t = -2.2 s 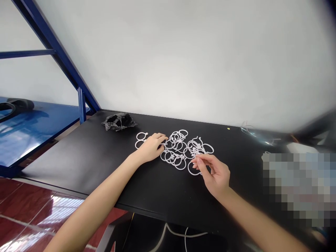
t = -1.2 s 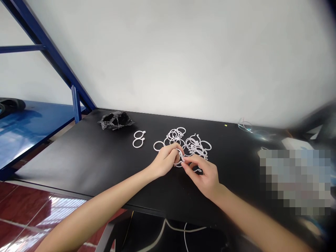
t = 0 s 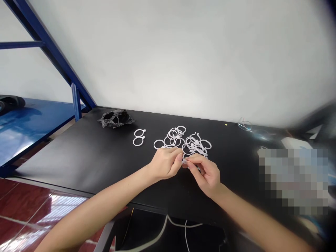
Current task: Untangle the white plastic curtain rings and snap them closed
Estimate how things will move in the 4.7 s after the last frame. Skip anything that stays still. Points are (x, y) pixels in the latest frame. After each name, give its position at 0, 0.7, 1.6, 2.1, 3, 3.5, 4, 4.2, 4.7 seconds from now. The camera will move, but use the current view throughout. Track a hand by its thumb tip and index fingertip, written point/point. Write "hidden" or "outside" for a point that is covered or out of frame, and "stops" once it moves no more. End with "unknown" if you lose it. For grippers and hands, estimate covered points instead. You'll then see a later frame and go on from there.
white plastic curtain ring: (183, 160) (150, 132) (147, 135) stops
white plastic curtain ring: (159, 144) (159, 144) (159, 143) (172, 148) (185, 159) (141, 132) stops
white plastic curtain ring: hidden hidden hidden hidden (167, 141) (167, 141) (167, 141) (168, 142) (174, 147)
left hand: (181, 154)/(180, 163) (159, 131)/(152, 132) (160, 139)/(162, 141) (181, 150)/(181, 150) (184, 154)/(181, 163) (153, 134)/(150, 131) (171, 144)/(172, 141) (174, 145)/(173, 144) (172, 136)/(174, 147)
right hand: (190, 165)/(186, 164) (192, 161)/(190, 153) (192, 159)/(188, 158) (189, 159)/(188, 153) (188, 164)/(184, 161) (191, 161)/(189, 155) (192, 160)/(189, 156) (192, 160)/(189, 156) (190, 160)/(191, 148)

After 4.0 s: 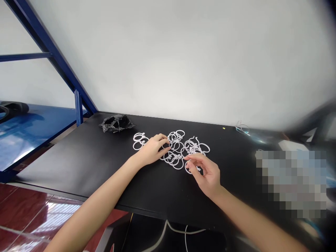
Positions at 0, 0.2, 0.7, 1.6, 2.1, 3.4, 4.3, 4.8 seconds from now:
white plastic curtain ring: (166, 145) (167, 145) (172, 151) (179, 164) (141, 132) (143, 138) stops
white plastic curtain ring: (163, 156) (163, 156) (163, 156) (163, 156) (163, 156) (165, 155) (176, 158) (178, 165)
left hand: (170, 148)/(171, 145) (172, 149)/(171, 147) (170, 140)/(172, 150) (179, 162)/(176, 166) (149, 130)/(143, 133) (163, 150)/(165, 152) (180, 152)/(182, 154) (178, 162)/(177, 170)
right hand: (190, 163)/(187, 159) (190, 163)/(187, 160) (188, 164)/(189, 151) (180, 173)/(179, 172) (183, 170)/(183, 160) (184, 168)/(179, 163) (185, 162)/(182, 161) (183, 172)/(177, 173)

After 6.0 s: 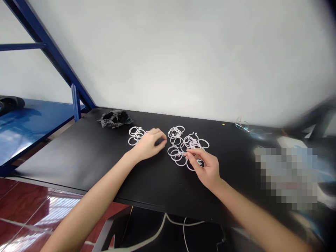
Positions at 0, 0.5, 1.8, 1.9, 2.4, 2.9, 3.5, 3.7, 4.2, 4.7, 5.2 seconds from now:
white plastic curtain ring: (172, 151) (173, 151) (179, 158) (169, 145) (150, 141) (149, 145) stops
white plastic curtain ring: hidden hidden hidden (175, 158) (176, 157) (178, 153) (179, 157) (180, 159) (174, 148) (150, 135) (150, 134)
left hand: (165, 141)/(166, 141) (174, 151)/(175, 150) (178, 160)/(173, 164) (175, 147)/(169, 151) (161, 141)/(154, 140) (182, 148)/(183, 153) (184, 161)/(182, 159) (177, 159)/(177, 163) (180, 155)/(176, 156) (156, 135)/(152, 135) (153, 133)/(150, 132)
right hand: (189, 155)/(186, 153) (187, 156)/(184, 156) (182, 169)/(176, 166) (183, 165)/(178, 155) (179, 162)/(174, 166) (182, 162)/(175, 163) (184, 162)/(180, 162) (183, 167)/(177, 165) (185, 162)/(181, 155) (197, 152)/(195, 147) (186, 162)/(183, 156)

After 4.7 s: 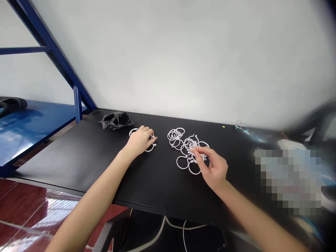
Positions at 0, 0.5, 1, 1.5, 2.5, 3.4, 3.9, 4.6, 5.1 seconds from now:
white plastic curtain ring: (182, 162) (183, 159) (180, 156) (177, 156) (172, 150) (154, 141) (155, 142) (158, 143) (158, 143)
white plastic curtain ring: hidden hidden hidden hidden hidden (197, 155) (195, 153) (179, 155) (180, 158)
left hand: (156, 137)/(153, 137) (153, 135)/(151, 134) (181, 152)/(182, 152) (180, 147)/(183, 154) (178, 152)/(171, 153) (160, 140)/(153, 136) (181, 156)/(180, 147) (184, 153)/(183, 160) (186, 162)/(190, 152)
right hand: (196, 154)/(195, 149) (186, 164)/(183, 158) (184, 163)/(180, 166) (186, 159)/(183, 158) (187, 160)/(182, 157) (197, 162)/(200, 165) (195, 159)/(198, 163) (190, 158)/(187, 147) (189, 159)/(185, 157)

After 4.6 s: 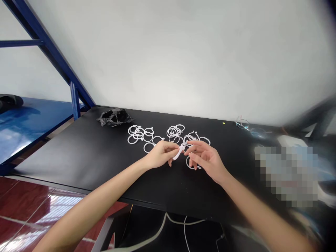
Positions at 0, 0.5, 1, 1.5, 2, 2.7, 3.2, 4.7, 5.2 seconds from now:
white plastic curtain ring: (178, 153) (179, 155) (171, 146) (149, 138) (149, 141) (149, 141) (149, 141) hidden hidden
white plastic curtain ring: (192, 162) (192, 162) (192, 162) (190, 162) (180, 159) (176, 161) (182, 164) hidden (145, 156)
left hand: (183, 151)/(182, 157) (186, 159)/(189, 149) (178, 152)/(179, 143) (156, 139)/(157, 133) (183, 152)/(188, 154) (182, 149)/(179, 160) (181, 163)/(177, 169) (161, 142)/(160, 146) (167, 139)/(165, 143)
right hand: (189, 155)/(186, 144) (189, 156)/(185, 154) (190, 156)/(187, 148) (188, 169)/(192, 174) (183, 166)/(180, 165) (181, 165)/(179, 164) (182, 169)/(182, 175) (206, 141)/(204, 137) (208, 138)/(206, 135)

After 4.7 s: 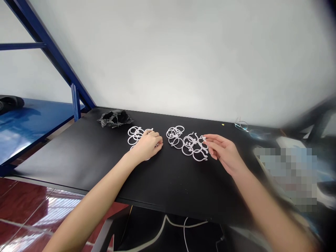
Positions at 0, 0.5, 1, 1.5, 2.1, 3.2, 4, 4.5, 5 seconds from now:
white plastic curtain ring: hidden hidden (196, 144) (190, 143) (189, 147) (168, 148) (156, 158) stops
white plastic curtain ring: (203, 141) (204, 140) (201, 140) (200, 139) (205, 140) (206, 147) (211, 148) (192, 152) (187, 151)
left hand: (161, 143)/(160, 147) (166, 140)/(165, 144) (198, 152)/(194, 155) (196, 143)/(190, 154) (194, 155)/(193, 149) (169, 154)/(174, 146) (177, 144)/(176, 141) (192, 148)/(195, 149) (188, 143)/(192, 148)
right hand: (205, 142)/(204, 138) (207, 139)/(205, 136) (206, 142)/(203, 138) (204, 142)/(203, 140) (208, 139)/(208, 136) (208, 139)/(207, 138) (214, 147)/(216, 147) (195, 151)/(196, 154) (194, 153)/(192, 155)

